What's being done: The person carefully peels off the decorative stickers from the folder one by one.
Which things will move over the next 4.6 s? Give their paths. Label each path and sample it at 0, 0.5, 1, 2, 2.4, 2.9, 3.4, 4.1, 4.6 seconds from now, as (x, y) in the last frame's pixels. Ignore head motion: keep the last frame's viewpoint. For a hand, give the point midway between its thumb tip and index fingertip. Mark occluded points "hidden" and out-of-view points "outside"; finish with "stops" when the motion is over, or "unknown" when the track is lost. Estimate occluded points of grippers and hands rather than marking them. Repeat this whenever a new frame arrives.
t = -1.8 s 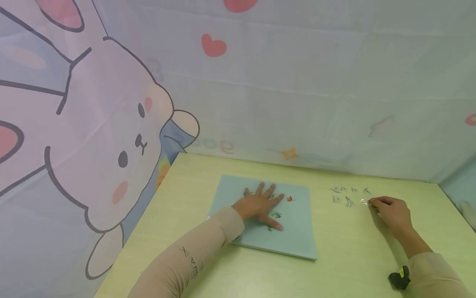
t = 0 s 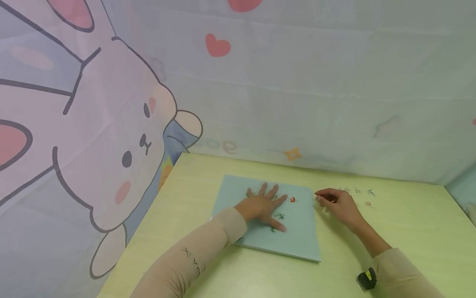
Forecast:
red flower sticker: (293, 199) (293, 199) (293, 199) (293, 203) (292, 203) (293, 203) (295, 201) (305, 202) (310, 205)
right hand: (310, 194) (302, 197) (293, 200) (289, 199) (290, 199) (289, 199) (291, 198) (299, 197) (305, 200)

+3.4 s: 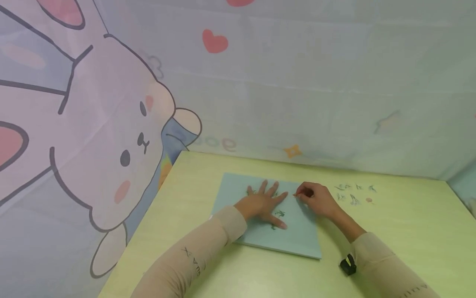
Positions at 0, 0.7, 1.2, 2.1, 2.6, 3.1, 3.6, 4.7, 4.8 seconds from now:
red flower sticker: (296, 195) (306, 196) (311, 199) (335, 201) (343, 211) (343, 215) (344, 215) hidden hidden
right hand: (292, 192) (300, 191) (306, 194) (329, 196) (334, 205) (336, 206) (338, 204) (323, 196) (318, 194)

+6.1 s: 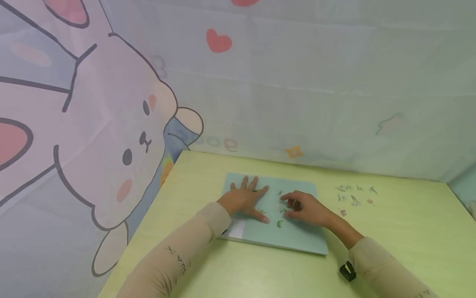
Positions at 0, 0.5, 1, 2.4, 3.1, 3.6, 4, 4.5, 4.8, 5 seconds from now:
large leafy white flower sticker: (284, 211) (284, 211) (284, 211) (284, 211) (284, 211) (286, 207) (293, 205) (299, 206) (307, 204) (313, 202)
right hand: (279, 204) (277, 204) (277, 204) (277, 205) (281, 206) (284, 201) (288, 198) (294, 199) (302, 196) (308, 195)

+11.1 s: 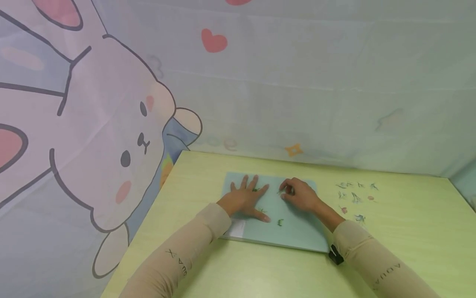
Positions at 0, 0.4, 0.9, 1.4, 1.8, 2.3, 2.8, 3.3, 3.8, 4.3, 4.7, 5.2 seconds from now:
small green sprig sticker: (283, 192) (282, 192) (283, 192) (285, 192) (288, 196) (314, 191) (345, 193) (368, 202) (370, 209) (370, 211) (367, 215) hidden
right hand: (277, 190) (277, 190) (279, 189) (283, 190) (286, 192) (310, 187) (340, 189) (361, 199) (363, 206) (364, 206) (366, 204) (355, 197)

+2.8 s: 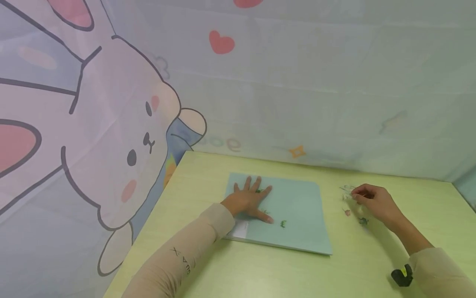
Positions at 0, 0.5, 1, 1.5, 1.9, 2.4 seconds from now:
small green sprig sticker: (348, 195) (370, 205) (372, 212) (373, 214) (370, 218) hidden
right hand: (343, 191) (364, 203) (366, 209) (367, 209) (369, 207) (358, 200)

